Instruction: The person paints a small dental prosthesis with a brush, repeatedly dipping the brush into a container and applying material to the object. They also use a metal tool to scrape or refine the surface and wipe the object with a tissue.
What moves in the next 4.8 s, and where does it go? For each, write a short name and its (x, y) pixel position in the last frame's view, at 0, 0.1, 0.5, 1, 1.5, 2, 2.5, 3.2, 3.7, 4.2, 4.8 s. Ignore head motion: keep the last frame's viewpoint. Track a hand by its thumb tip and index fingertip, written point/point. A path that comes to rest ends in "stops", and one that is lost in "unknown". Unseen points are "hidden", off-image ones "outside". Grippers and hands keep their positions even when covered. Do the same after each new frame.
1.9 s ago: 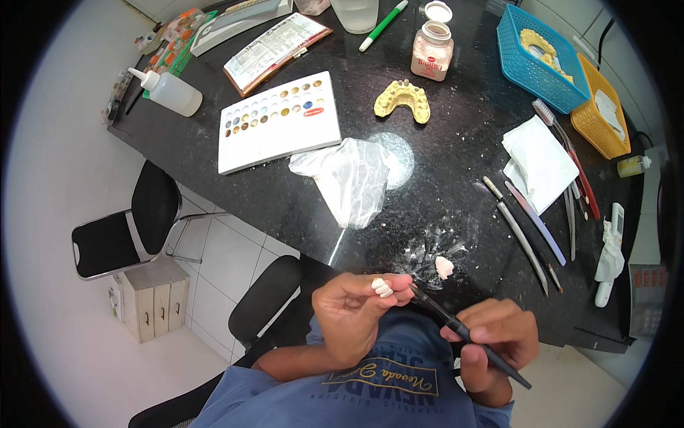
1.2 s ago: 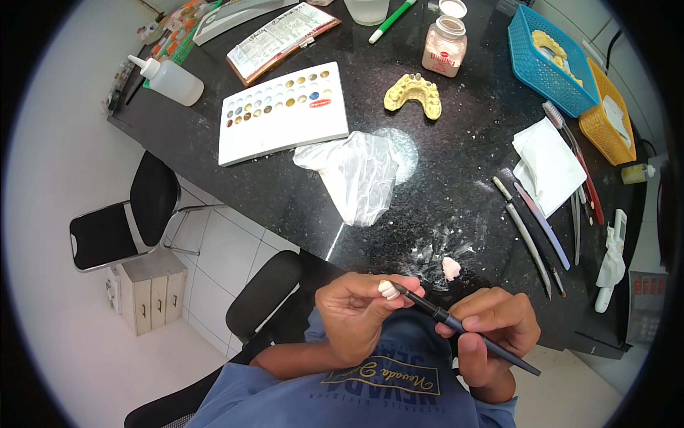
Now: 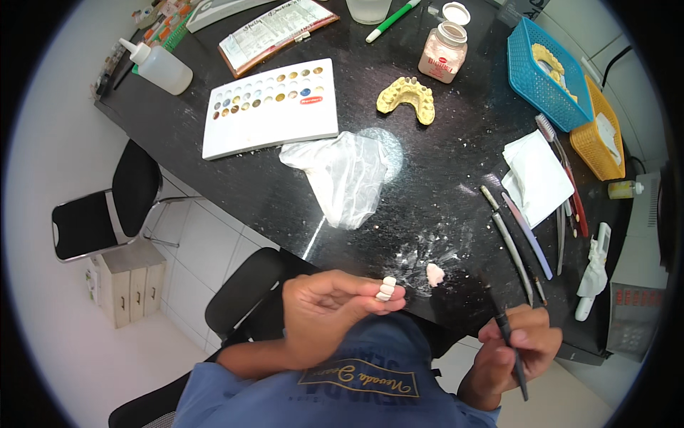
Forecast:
small white dental bridge: (386, 289) (388, 288) (389, 291) (397, 290) stops
dark-handled paintbrush: (509, 340) (480, 339) (460, 350) (458, 343) (456, 343) (457, 344) (458, 345) (456, 344) (462, 343) (498, 334) (483, 335)
left hand: (381, 297)/(374, 293) (380, 296)/(375, 292) (375, 302)/(380, 290) (381, 295)/(383, 292) (384, 298)/(385, 292) (383, 299)/(390, 287) (386, 301)/(388, 291) (384, 301)/(392, 289) (384, 302)/(386, 293) (385, 300)/(386, 293) (383, 300)/(387, 287)
right hand: (478, 355)/(509, 335) (456, 364)/(480, 350) (445, 366)/(455, 358) (439, 355)/(468, 348) (436, 355)/(464, 349) unknown

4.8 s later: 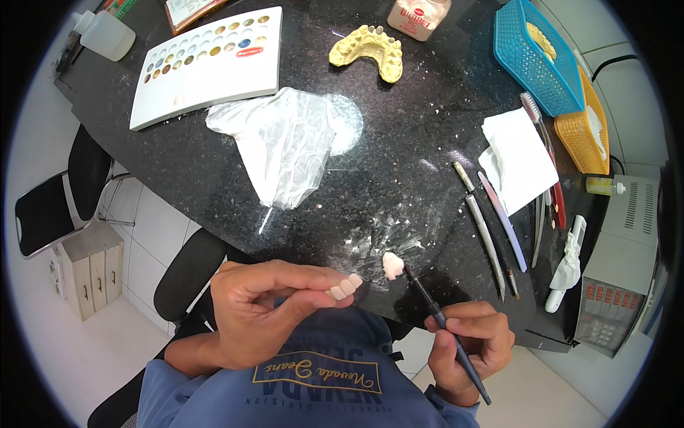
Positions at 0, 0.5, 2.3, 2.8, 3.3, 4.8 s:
small white dental bridge: (346, 287) (348, 284) (360, 284) hidden hidden (357, 287)
dark-handled paintbrush: (449, 333) (448, 334) hidden (417, 345) stops

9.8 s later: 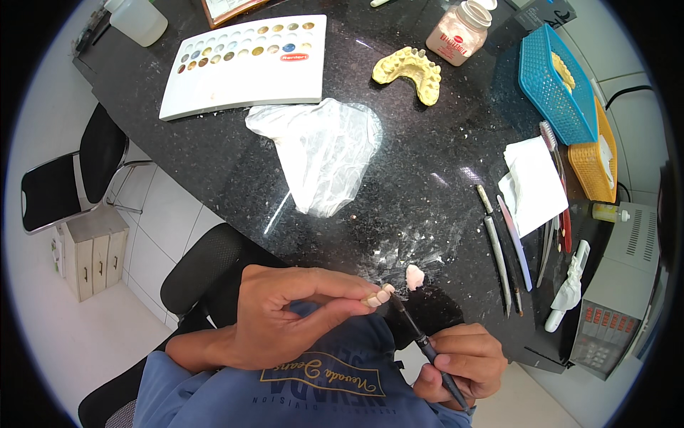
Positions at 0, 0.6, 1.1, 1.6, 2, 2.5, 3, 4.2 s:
dark-handled paintbrush: (432, 353) (464, 357) (432, 358) (428, 357) (428, 357) (428, 356) (429, 358) (432, 353)
right hand: (406, 363)/(437, 358) (444, 375)/(458, 362) (407, 364)/(436, 361) (405, 364)/(433, 360) (402, 364)/(432, 357) (403, 365)/(432, 357) (403, 365)/(435, 357) (403, 362)/(438, 354)

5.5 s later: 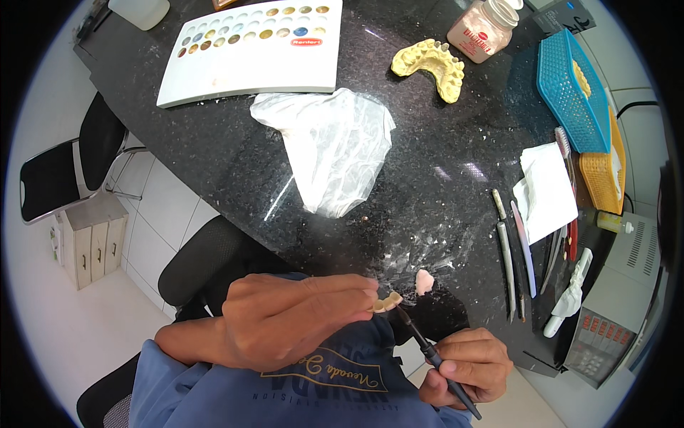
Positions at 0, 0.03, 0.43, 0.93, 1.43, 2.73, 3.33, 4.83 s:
small white dental bridge: (387, 304) (387, 304) (387, 304) (387, 304) (371, 283) (376, 291) (377, 292) (483, 260)
dark-handled paintbrush: (437, 361) (437, 361) (437, 360) (442, 363) (437, 365) (429, 360) (429, 360) (513, 301)
folded white tissue: (547, 193) (547, 193) (547, 193) (547, 193) (547, 193) (547, 193) (547, 193) (536, 172)
left hand: (367, 312)/(363, 297) (366, 312)/(363, 297) (365, 312)/(365, 297) (362, 310)/(364, 295) (352, 291)/(352, 280) (353, 292)/(361, 281) (356, 294)/(363, 281) (460, 265)/(471, 255)
right hand: (422, 369)/(442, 363) (421, 369)/(442, 362) (421, 370)/(443, 362) (426, 375)/(450, 365) (412, 370)/(445, 363) (403, 361)/(436, 359) (403, 363)/(435, 359) (531, 196)/(544, 192)

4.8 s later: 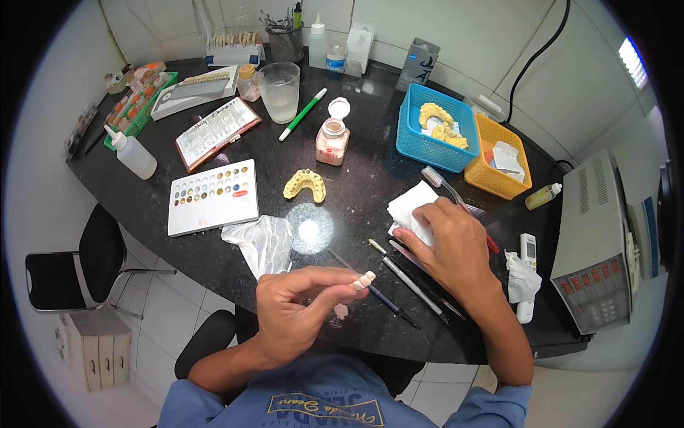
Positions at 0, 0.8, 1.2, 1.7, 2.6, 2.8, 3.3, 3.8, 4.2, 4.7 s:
small white dental bridge: (364, 280) (369, 284) (365, 285) (365, 285) (371, 279) (370, 279) (317, 302) (327, 327) (329, 324) (321, 323)
folded white tissue: (414, 211) (382, 235) (377, 240) (379, 239) (376, 230) (409, 211) (416, 206) stops
silver metal carving tool: (414, 287) (414, 287) (414, 287) (414, 287) (414, 287) (414, 287) (414, 287) (416, 284) (379, 382) (392, 383)
left hand: (348, 287)/(354, 280) (355, 292)/(361, 286) (357, 291)/(363, 285) (357, 286)/(364, 286) (357, 288)/(362, 283) (357, 288)/(361, 282) (307, 305)/(313, 302) (315, 330)/(318, 327) (315, 329)/(319, 327) (306, 328)/(309, 326)
right hand: (412, 229)/(425, 220) (411, 275)/(399, 251) (404, 290)/(384, 267) (398, 291)/(388, 270) (420, 243)/(417, 232) (450, 202)/(448, 206) (460, 253)/(461, 237) (436, 304)/(433, 286) (364, 388)/(379, 381) (373, 387)/(381, 383)

